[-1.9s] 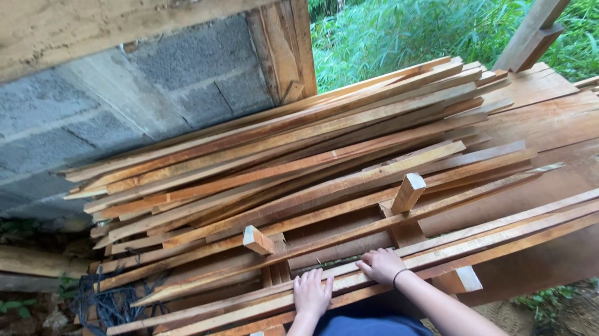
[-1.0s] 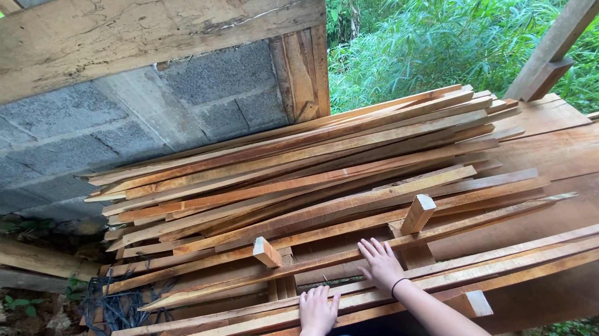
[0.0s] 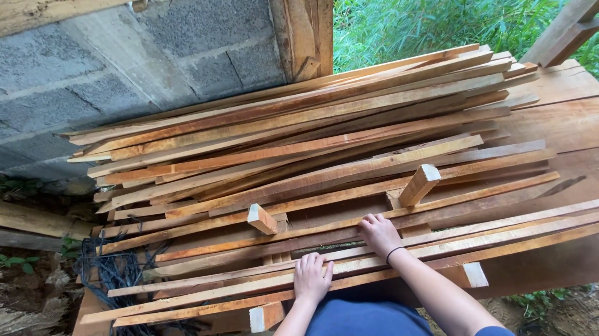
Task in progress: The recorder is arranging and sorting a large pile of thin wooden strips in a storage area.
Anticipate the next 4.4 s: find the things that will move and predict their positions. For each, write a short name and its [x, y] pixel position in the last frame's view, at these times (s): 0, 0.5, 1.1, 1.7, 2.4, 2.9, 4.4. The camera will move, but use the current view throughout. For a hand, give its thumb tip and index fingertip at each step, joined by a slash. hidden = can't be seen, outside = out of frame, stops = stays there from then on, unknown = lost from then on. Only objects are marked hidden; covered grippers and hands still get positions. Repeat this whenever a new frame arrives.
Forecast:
pointed wooden strip with whitish tip: [360, 232] [360, 233] [362, 233] [358, 233] [353, 244] [355, 255] [364, 255]
left hand: [331, 263]/[323, 258] [321, 250]/[321, 254] [333, 255]/[316, 243] [333, 254]/[315, 244] [314, 246]/[310, 248] [323, 262]/[316, 252] [341, 284]/[318, 253]
right hand: [361, 233]/[362, 224] [357, 235]/[361, 230] [352, 237]/[355, 232] [339, 242]/[350, 228] [349, 240]/[360, 242] [356, 252]/[370, 243] [350, 254]/[360, 244]

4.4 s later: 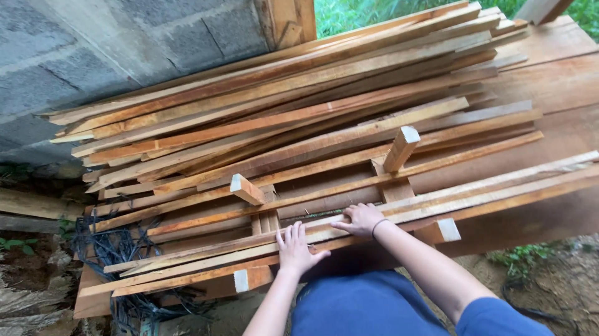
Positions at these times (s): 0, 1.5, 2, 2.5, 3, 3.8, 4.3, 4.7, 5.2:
orange-edged long wooden strip: [351, 241] [351, 241] [351, 241] [351, 241] [351, 241] [351, 241] [343, 249] [339, 243] [334, 216]
long pale wooden strip: [339, 232] [339, 232] [339, 232] [339, 232] [339, 232] [339, 232] [331, 240] [328, 236] [324, 210]
pinkish thin wooden strip: [337, 220] [334, 221] [334, 221] [334, 221] [334, 221] [334, 221] [325, 229] [323, 223] [316, 200]
pointed wooden strip with whitish tip: [348, 226] [347, 225] [347, 225] [347, 225] [347, 225] [347, 225] [342, 230] [338, 226] [333, 201]
reddish-orange wooden strip: [344, 188] [345, 193] [348, 199] [354, 202] [359, 209] [354, 212] [347, 219] [345, 215] [337, 191]
left hand: [326, 254]/[305, 226] [329, 256]/[302, 227] [332, 257]/[306, 228] [331, 258]/[305, 228] [320, 239]/[299, 224] [295, 228]/[297, 227] [299, 262]/[308, 247] [305, 251]/[314, 238] [322, 236]/[334, 231]
right hand: [334, 225]/[345, 216] [329, 193]/[337, 189] [326, 204]/[343, 203] [329, 206]/[342, 211] [337, 218]/[334, 210] [350, 244]/[336, 210] [354, 249]/[339, 212] [357, 239]/[339, 208] [344, 216]/[323, 187]

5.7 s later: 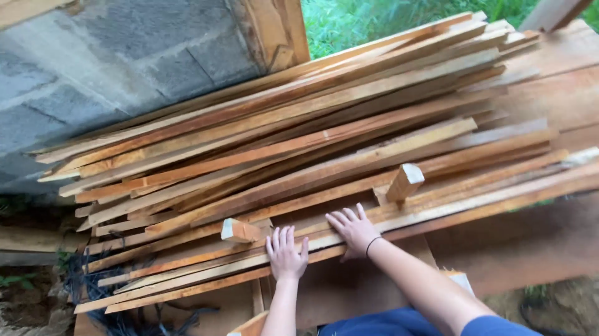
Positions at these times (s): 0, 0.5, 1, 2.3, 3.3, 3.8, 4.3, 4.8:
orange-edged long wooden strip: [344, 249] [342, 248] [344, 253] [347, 270] [350, 284] stops
dark brown wooden strip: hidden hidden hidden [347, 256] [349, 282] [350, 283] [350, 284] [348, 277]
left hand: [308, 240]/[294, 227] [308, 262]/[300, 228] [309, 267]/[297, 225] [323, 282]/[306, 255] [316, 296]/[317, 288] [323, 301]/[319, 284] [336, 304]/[321, 279] [318, 291]/[320, 282]
right hand: [345, 261]/[329, 216] [346, 254]/[336, 220] [349, 276]/[349, 248] [356, 275]/[359, 243] [368, 283]/[369, 280] [366, 289]/[366, 277] [348, 298]/[361, 267] [363, 282]/[363, 273]

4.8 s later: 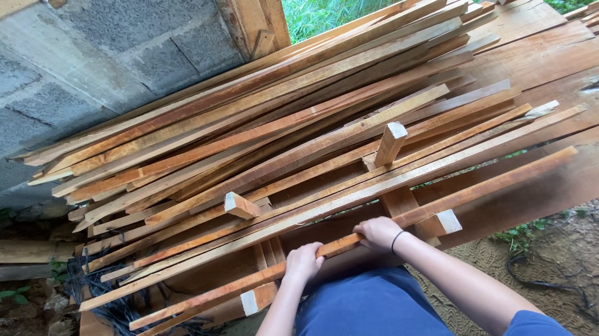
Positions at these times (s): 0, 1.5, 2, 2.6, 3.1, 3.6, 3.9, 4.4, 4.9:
long pale wooden strip: [337, 204] [337, 204] [337, 204] [341, 216] [338, 223] [339, 230] [339, 223] [341, 230] [340, 232]
left hand: [319, 257]/[320, 249] [319, 251]/[309, 248] [322, 254]/[311, 244] [300, 235]/[296, 231] [308, 237]/[299, 237] [308, 242]/[302, 235] [310, 240]/[303, 235] [310, 240]/[304, 244] [307, 238]/[295, 225]
right hand: [360, 242]/[360, 235] [350, 248]/[359, 230] [347, 247]/[353, 225] [361, 210]/[363, 202] [355, 216]/[363, 208] [358, 223]/[361, 213] [355, 219]/[362, 211] [356, 223]/[366, 219] [356, 213]/[363, 196]

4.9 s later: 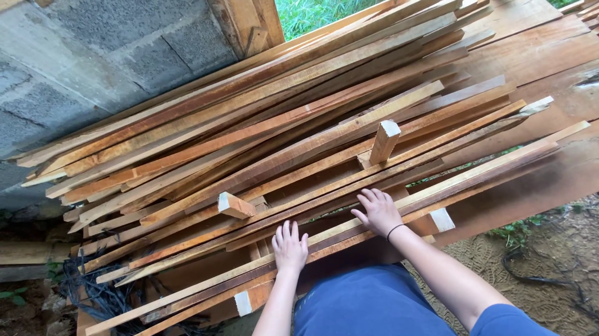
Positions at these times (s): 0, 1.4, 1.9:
short pale-edged wooden strip: [334, 205] [340, 218] [341, 219]
left hand: [305, 236]/[292, 223] [305, 232]/[300, 230] [299, 226]/[287, 210]
right hand: [353, 211]/[361, 194] [352, 211]/[359, 209] [353, 197]/[354, 180]

